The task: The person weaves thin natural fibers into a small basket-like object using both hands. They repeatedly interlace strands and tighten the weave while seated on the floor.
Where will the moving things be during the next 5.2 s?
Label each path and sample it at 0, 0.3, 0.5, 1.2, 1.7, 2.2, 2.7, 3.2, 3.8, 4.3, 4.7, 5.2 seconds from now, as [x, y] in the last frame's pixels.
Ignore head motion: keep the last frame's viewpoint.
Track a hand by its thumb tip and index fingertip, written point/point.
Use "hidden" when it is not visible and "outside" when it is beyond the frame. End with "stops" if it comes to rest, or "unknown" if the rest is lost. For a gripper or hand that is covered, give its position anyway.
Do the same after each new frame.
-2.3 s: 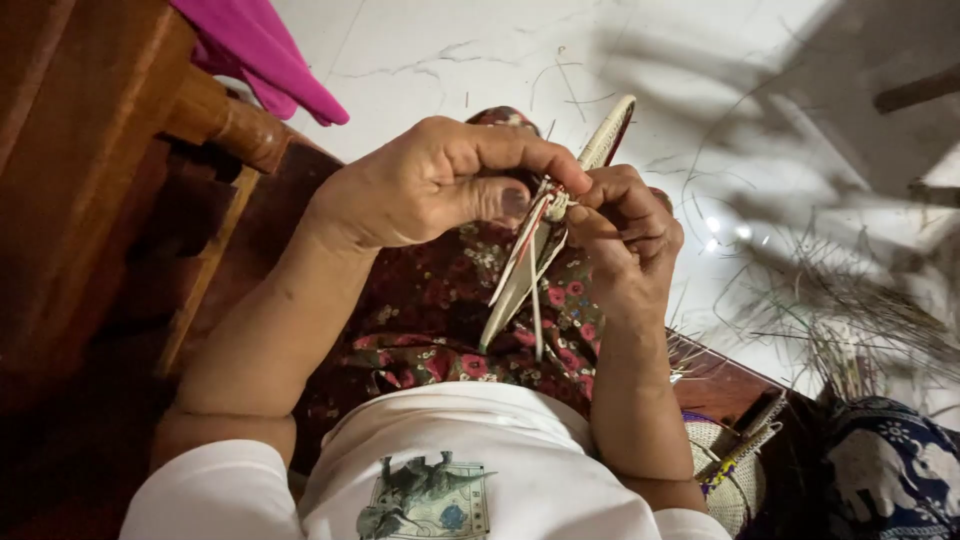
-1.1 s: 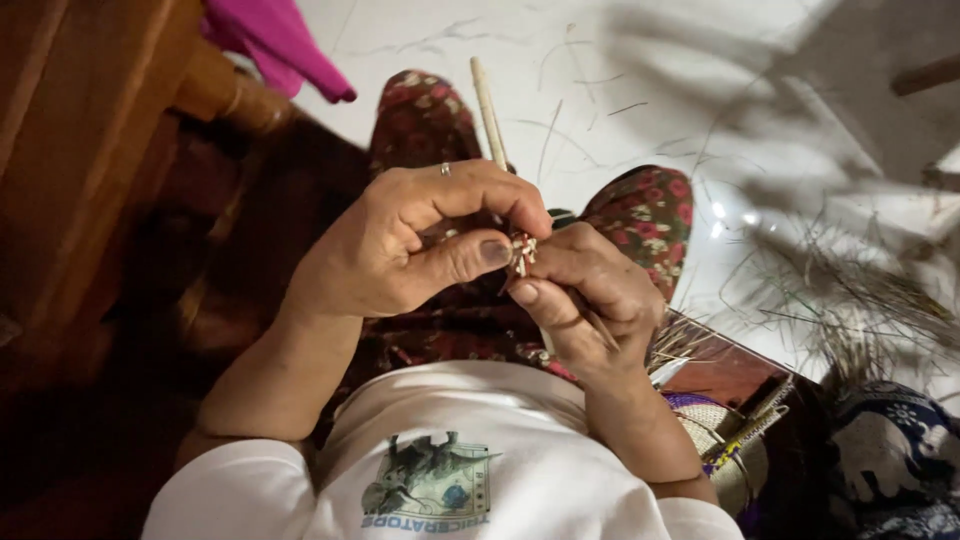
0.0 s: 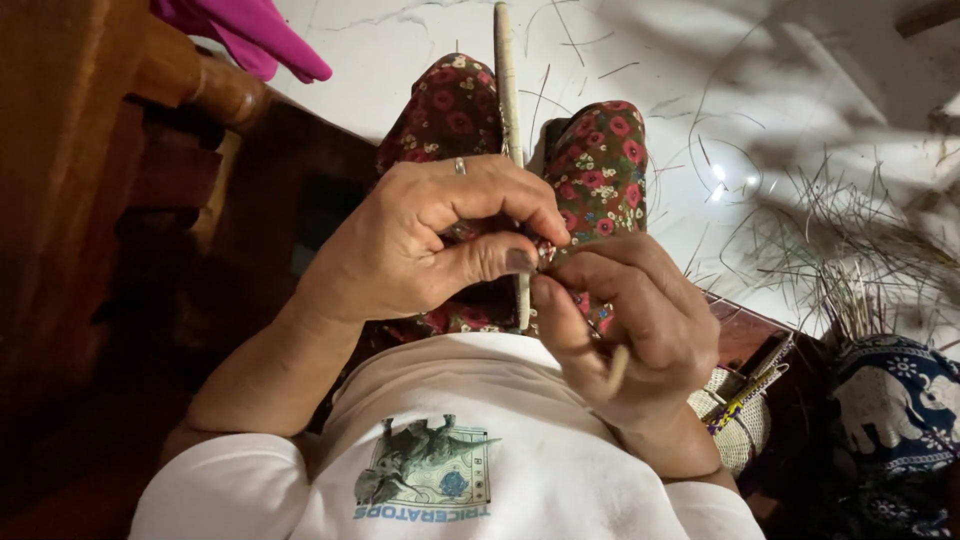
woven straw fan with red trim: [518, 187] [531, 185] [541, 178] [552, 168] [538, 162] [542, 144] [519, 126] [509, 98] [513, 93] [521, 91] [523, 96] [528, 95]
left hand: [540, 258]/[558, 237] [549, 257]/[571, 238] [554, 260]/[574, 248] [553, 257]/[576, 232] [522, 248]/[534, 227] [486, 226]/[498, 219] [430, 172]/[422, 166] [396, 136]/[409, 122] [407, 126]/[412, 107] [419, 120]/[426, 106] [429, 124]/[435, 107] [431, 115]/[442, 108]
right hand: [552, 269]/[565, 279] [557, 288]/[561, 292] [548, 287]/[554, 289] [552, 285]/[560, 292] [544, 262]/[540, 271] [515, 285]/[511, 284] [499, 198]/[501, 199] [451, 176]/[449, 142] [455, 165]/[454, 127] [471, 148]/[468, 123] [468, 159]/[468, 134] [468, 149]/[468, 120]

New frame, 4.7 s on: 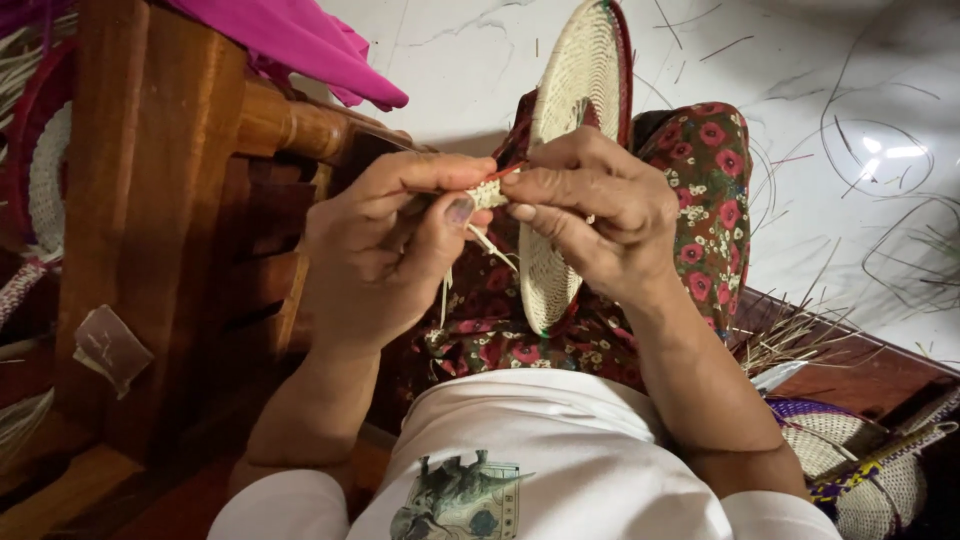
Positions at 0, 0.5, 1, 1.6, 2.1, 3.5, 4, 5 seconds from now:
woven straw fan with red trim: [570, 150] [574, 151] [570, 143] [584, 153] [584, 140] [552, 155] [556, 156] [551, 149]
left hand: [463, 196]/[473, 173] [464, 189]/[478, 176] [460, 188]/[477, 167] [484, 200]/[503, 187] [514, 234]/[512, 173] [494, 244]/[460, 215] [479, 208]/[462, 227] [433, 205]/[425, 210]
right hand: [515, 213]/[514, 188] [512, 207]/[512, 177] [519, 200]/[512, 175] [538, 204]/[542, 200] [543, 210]/[554, 193] [503, 219]/[499, 221] [500, 219]/[500, 219] [472, 207]/[503, 186]

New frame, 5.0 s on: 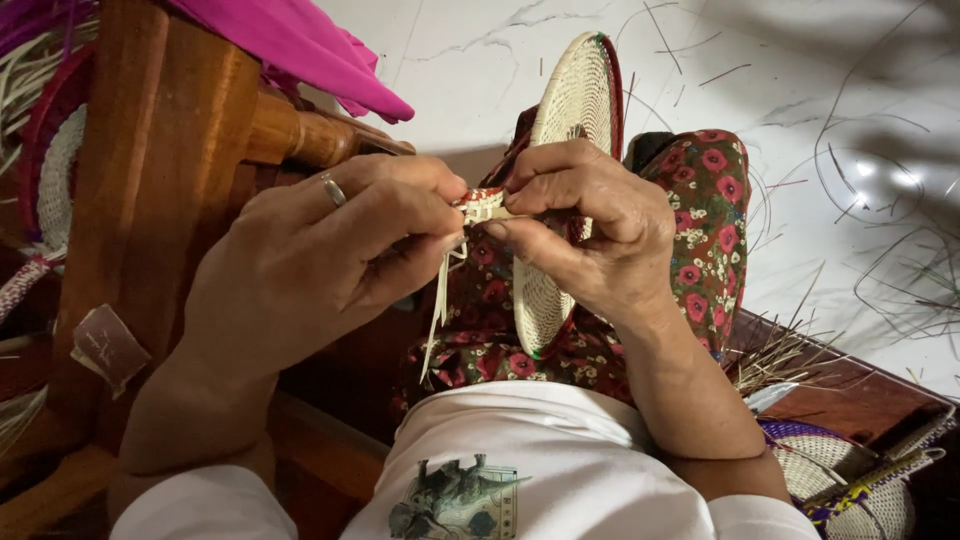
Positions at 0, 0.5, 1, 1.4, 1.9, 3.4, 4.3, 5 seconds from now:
woven straw fan with red trim: [562, 172] [563, 174] [566, 174] [566, 175] [568, 177] [571, 194] [628, 253] [694, 248]
small wooden awl: [501, 214] [502, 212] [518, 210] [550, 212] [561, 224] hidden hidden hidden
left hand: [448, 222]/[441, 227] [453, 217]/[439, 228] [461, 212]/[443, 225] [451, 205]/[440, 211] [456, 205]/[436, 198] [512, 216]/[554, 194] [726, 271]/[753, 255] [801, 280]/[835, 274]
right hand: [483, 224]/[514, 205] [484, 222]/[518, 205] [483, 223]/[525, 202] [480, 219]/[512, 194] [487, 212]/[507, 190] [571, 199]/[578, 217] [732, 318]/[747, 301] [694, 341]/[761, 330]

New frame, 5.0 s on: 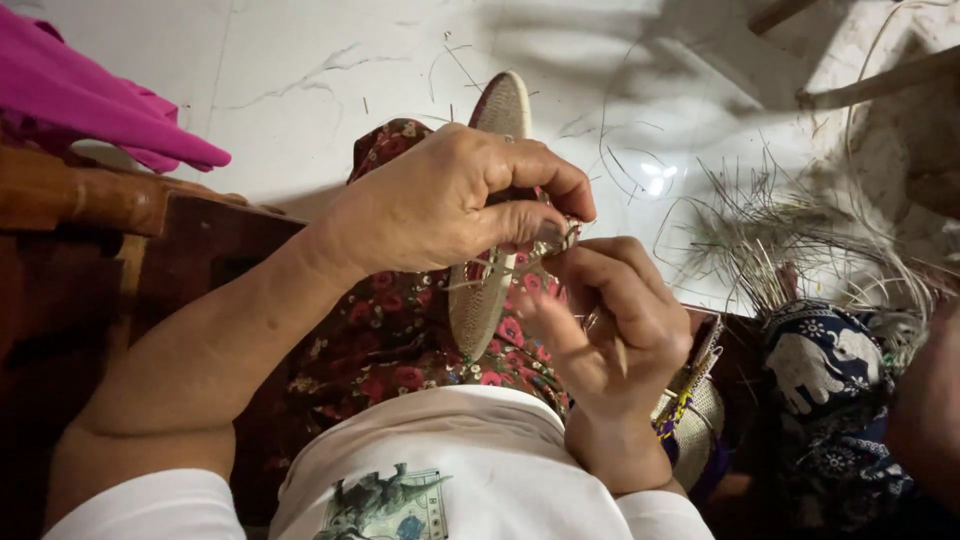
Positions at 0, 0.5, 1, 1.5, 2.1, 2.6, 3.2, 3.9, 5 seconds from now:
woven straw fan with red trim: [492, 218] [480, 212] [440, 196] [401, 163] [396, 158] [398, 157] [399, 158] [405, 158] [400, 170]
small wooden awl: hidden hidden hidden hidden hidden hidden [328, 178] [353, 185] [364, 198]
left hand: [565, 224]/[587, 216] [526, 235]/[548, 209] [407, 193]/[421, 182] [279, 152]/[304, 133] [291, 158]/[295, 135] [294, 158]/[306, 131] [287, 153]/[316, 142] [327, 180]/[339, 149] [344, 218]/[318, 213]
right hand: [511, 290]/[555, 271] [551, 277]/[546, 259] [505, 223]/[498, 220] [340, 197]/[337, 162] [342, 188]/[336, 154] [340, 188]/[338, 153] [336, 186]/[342, 161] [360, 194]/[371, 174] [363, 216]/[371, 190]

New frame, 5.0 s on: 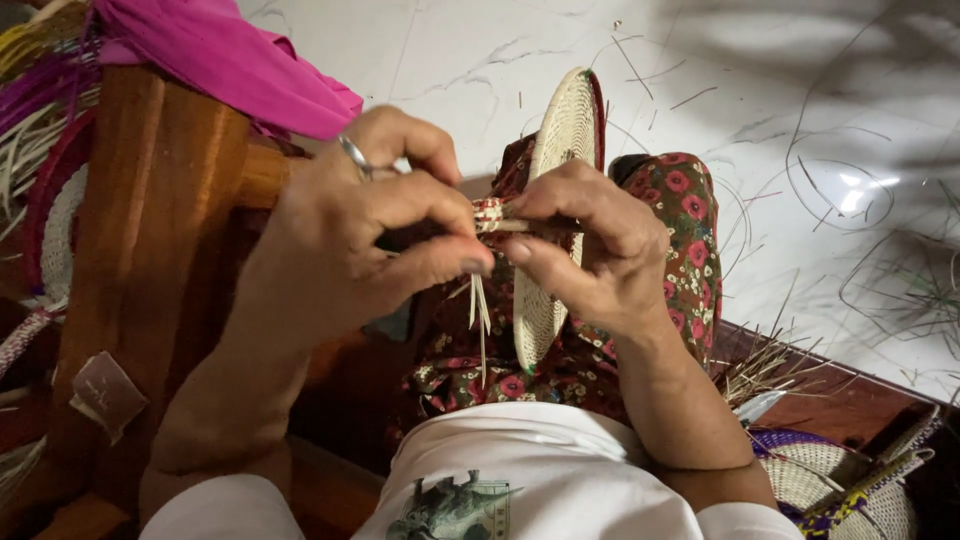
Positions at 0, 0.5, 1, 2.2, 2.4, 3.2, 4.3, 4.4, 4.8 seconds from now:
small wooden awl: [513, 225] [501, 223] stops
left hand: [491, 248]/[468, 239] [499, 261]/[477, 238] [449, 221]/[437, 225] [445, 215]/[433, 219] [439, 216]/[430, 218] [436, 221]/[427, 222] [443, 218]/[430, 222] [443, 218]/[432, 219] [443, 214]/[437, 217]
right hand: [509, 242]/[521, 218] [505, 241]/[501, 236] [486, 231]/[511, 211] [479, 230]/[516, 214] stops

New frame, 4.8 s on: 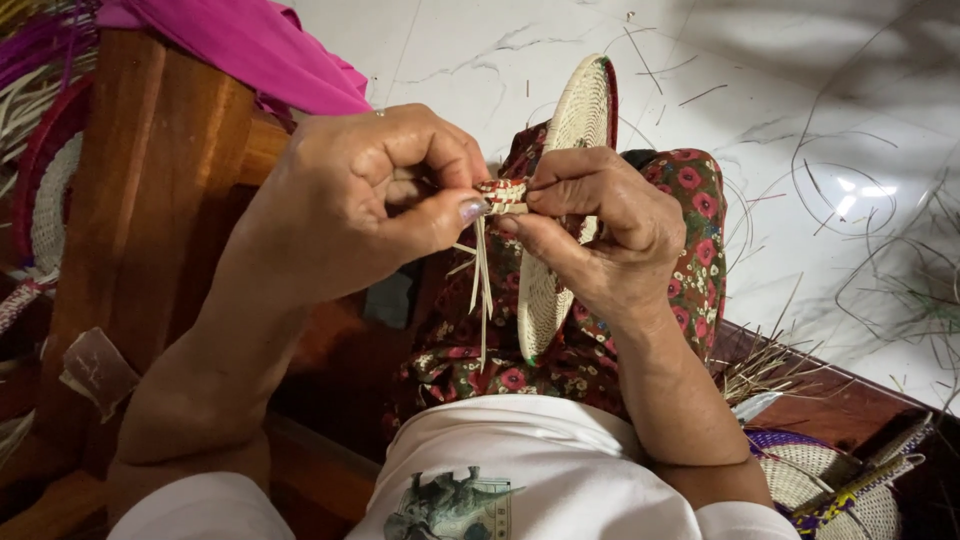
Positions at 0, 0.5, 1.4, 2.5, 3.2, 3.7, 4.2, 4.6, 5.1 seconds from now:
woven straw fan with red trim: [564, 199] [568, 197] [570, 188] [580, 192] [582, 196] [591, 188] [602, 192] [605, 188] [600, 198]
left hand: [459, 201]/[453, 204] [476, 196]/[468, 201] [516, 214]/[479, 199] [494, 182]/[511, 168] [502, 198]/[529, 171] [502, 190]/[532, 164] [512, 196]/[542, 171] [521, 195]/[549, 168] [554, 216]/[576, 162]
right hand: [492, 222]/[539, 207] [495, 216]/[531, 196] [506, 209]/[518, 203] [530, 202]/[546, 197] [543, 218]/[553, 229] [558, 204]/[566, 211] [539, 258]/[546, 268] [555, 224]/[548, 215] [590, 210]/[592, 221]

